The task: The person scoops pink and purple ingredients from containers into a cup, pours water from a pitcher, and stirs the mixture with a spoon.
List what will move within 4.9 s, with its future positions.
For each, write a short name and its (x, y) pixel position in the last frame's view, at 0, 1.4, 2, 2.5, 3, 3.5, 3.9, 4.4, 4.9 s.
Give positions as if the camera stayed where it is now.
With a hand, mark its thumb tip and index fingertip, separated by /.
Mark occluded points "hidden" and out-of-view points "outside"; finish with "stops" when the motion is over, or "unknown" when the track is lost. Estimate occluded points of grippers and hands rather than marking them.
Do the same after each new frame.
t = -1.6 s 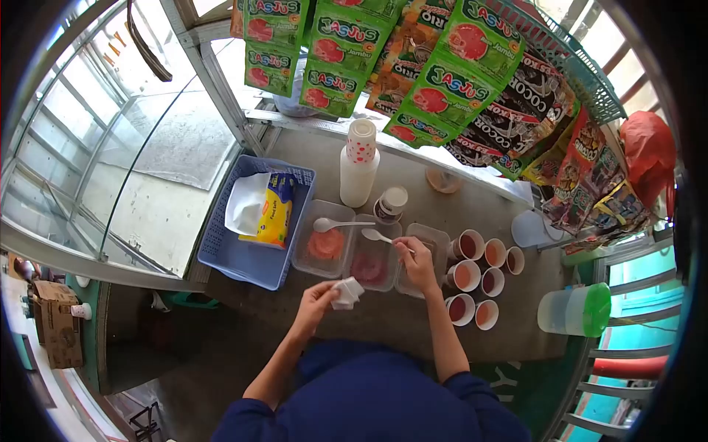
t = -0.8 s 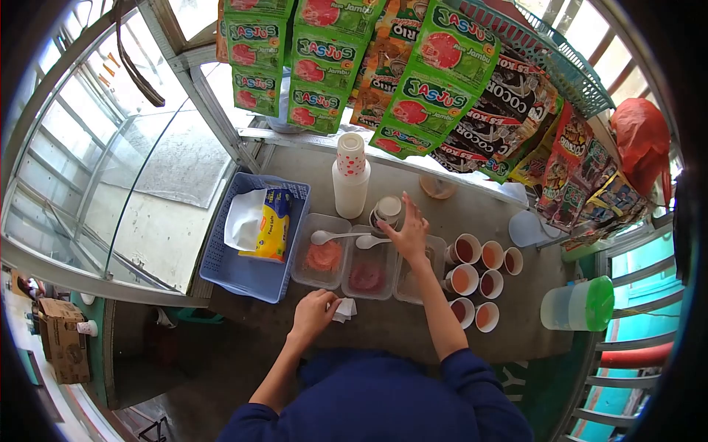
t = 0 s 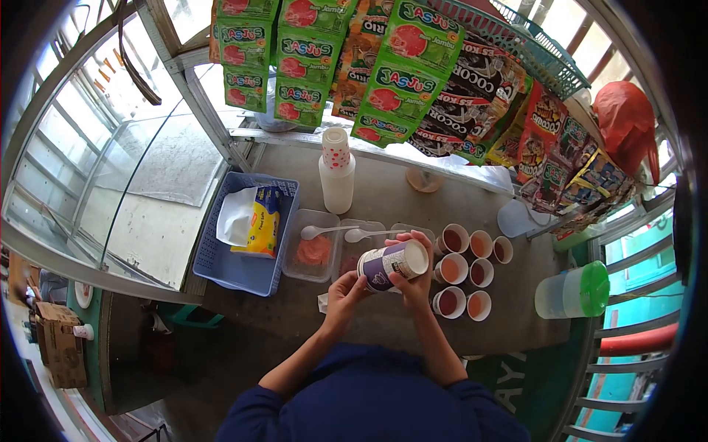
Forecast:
stack of purple and white paper cups: (389, 266) (399, 290) (398, 297) (394, 306) (377, 319) (357, 284) (365, 275) (387, 195) (381, 204)
purple and white paper cup: hidden hidden hidden hidden (403, 325) (412, 314) (388, 319) (391, 239) (392, 249)
left hand: (362, 277)/(370, 275) (362, 289)/(378, 288) (361, 292)/(374, 290) (367, 294)/(381, 297) (368, 294)/(379, 299) (328, 276)/(344, 274) (333, 271)/(350, 269) (323, 268)/(339, 268) (330, 282)/(330, 274)
right hand: (390, 272)/(411, 235) (394, 301)/(415, 263) (392, 315)/(411, 273) (384, 328)/(399, 293) (389, 347)/(404, 317) (393, 322)/(401, 268) (368, 328)/(358, 282) (366, 212)/(376, 184) (401, 213)/(389, 204)

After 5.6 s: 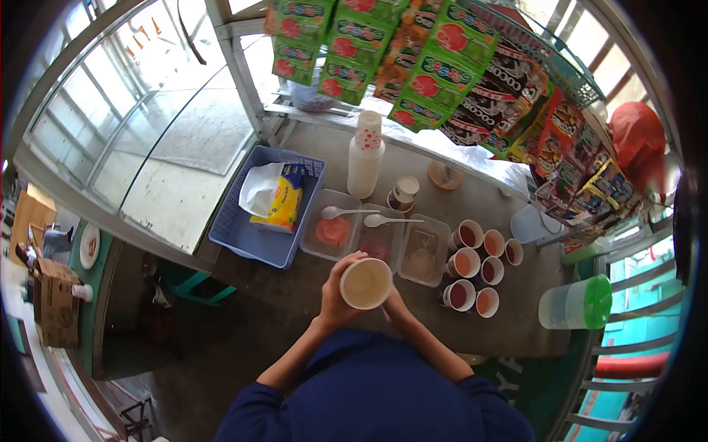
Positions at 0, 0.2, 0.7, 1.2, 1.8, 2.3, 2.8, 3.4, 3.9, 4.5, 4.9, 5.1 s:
white plastic spoon: (343, 211) (343, 211) (343, 211) (343, 211) (343, 211) (339, 213) (347, 209) (355, 217) (351, 229) (347, 242) (345, 252) (349, 254)
purple and white paper cup: (365, 284) (316, 284) (282, 298) (333, 284) (343, 276) (324, 259) (332, 270) (324, 265) (322, 263) (318, 263) (323, 264) (325, 264)
left hand: (379, 299)/(360, 259) (342, 292)/(302, 267) (299, 313)/(271, 291) (349, 301)/(326, 273) (357, 294)/(331, 258) (336, 274)/(307, 242) (344, 283)/(317, 254) (338, 277)/(309, 251) (336, 274)/(307, 250) (331, 274)/(304, 247) (335, 278)/(308, 248) (337, 278)/(310, 249)
right hand: (373, 273)/(364, 267) (346, 304)/(347, 287) (312, 305)/(307, 286) (402, 256)/(414, 235) (385, 229)/(389, 207) (358, 218)/(356, 206) (356, 206)/(355, 203) (372, 212)/(368, 214) (377, 220)/(370, 222) (373, 230)/(365, 232) (370, 237)/(361, 239) (369, 239)/(360, 243)

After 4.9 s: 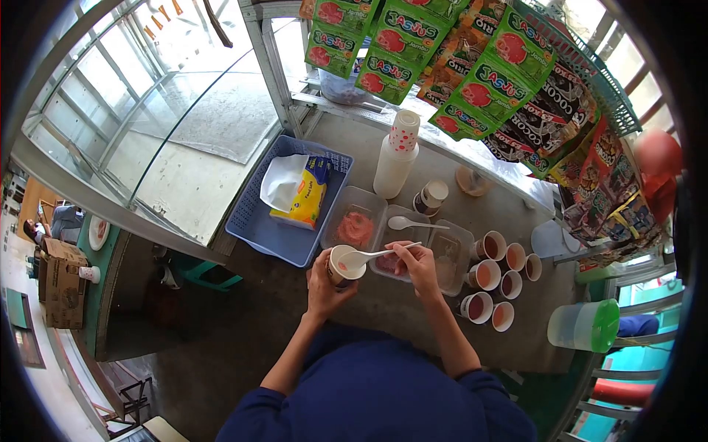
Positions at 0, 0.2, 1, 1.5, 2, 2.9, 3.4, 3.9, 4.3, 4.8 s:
white plastic spoon: (370, 256) (373, 258) (369, 257) (378, 222) (375, 226) (380, 224) (377, 226) (370, 235) (374, 227) (367, 246)
right hand: (397, 244)/(387, 245) (396, 246)/(386, 248) (396, 251)/(387, 252) (392, 220)/(392, 219) (392, 220)/(391, 221) (397, 221)/(395, 220) (395, 223)/(393, 222) (393, 233)/(385, 233) (389, 224)/(389, 224) (395, 231)/(387, 233)

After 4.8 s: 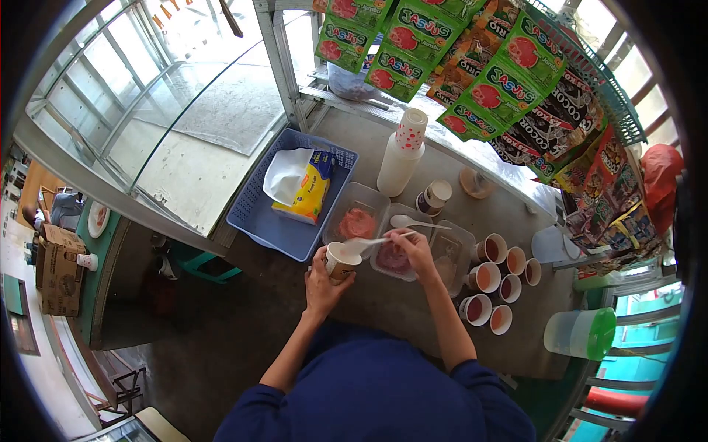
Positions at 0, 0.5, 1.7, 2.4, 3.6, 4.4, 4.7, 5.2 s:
white plastic spoon: (370, 243) (378, 226) (376, 227) (379, 225) (366, 255) (445, 312) (503, 338) (524, 377)
purple and white paper cup: (342, 261) (341, 263) (340, 263) (341, 263) (345, 264) (420, 308) (470, 340) (524, 363)
left hand: (353, 275)/(326, 246) (355, 275)/(326, 247) (353, 277)/(326, 249) (354, 275)/(326, 248) (357, 277)/(330, 248) (416, 324)/(418, 288) (463, 354)/(476, 321) (517, 372)/(535, 351)
right hand: (398, 230)/(390, 231) (393, 222)/(392, 221) (392, 224)/(391, 223) (395, 222)/(392, 221) (389, 244)/(382, 248) (464, 312)/(455, 311) (513, 339)/(509, 333) (600, 367)/(599, 364)

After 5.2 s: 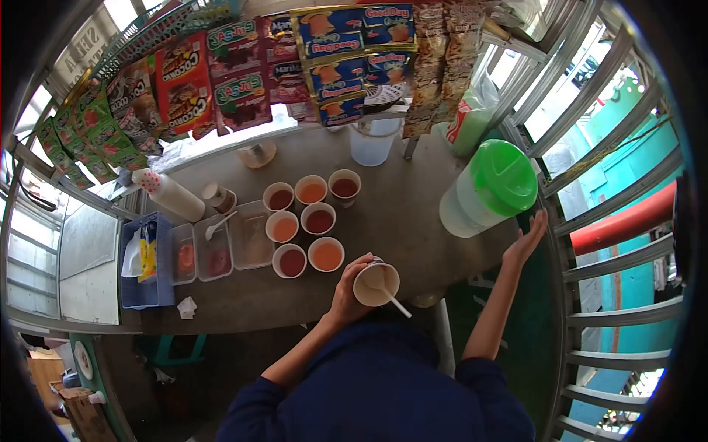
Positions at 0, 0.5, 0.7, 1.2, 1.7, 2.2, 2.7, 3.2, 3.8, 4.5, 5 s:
white plastic spoon: (393, 299) (412, 287) (417, 279) (408, 275) (397, 285) (390, 290) (389, 292) (389, 292) (398, 285) (399, 258) (390, 249)
purple and white paper cup: (376, 284) (410, 266) (413, 259) (407, 259) (397, 270) (392, 275) (390, 278) (390, 278) (395, 272) (389, 247) (383, 251)
clear pitcher with green lid: (488, 191) (488, 187) (487, 188) (474, 222) (452, 226) (445, 230) (441, 232) (438, 232) (449, 226) (491, 192) (489, 188)
left hand: (388, 296)/(367, 265) (418, 286)/(404, 244) (420, 279)/(408, 237) (413, 279)/(404, 239) (401, 289)/(395, 250) (394, 296)/(390, 254) (393, 299)/(389, 257) (392, 300)/(388, 258) (398, 292)/(393, 252) (394, 266)/(380, 230) (391, 267)/(376, 234)
right hand: (539, 213)/(543, 209) (531, 165)/(520, 159) (522, 177)/(517, 165) (499, 228)/(514, 194) (474, 238)/(485, 193) (462, 244)/(474, 200) (453, 249)/(468, 203) (452, 250)/(462, 204) (472, 234)/(480, 189) (524, 201)/(532, 192) (393, 251)/(392, 247)

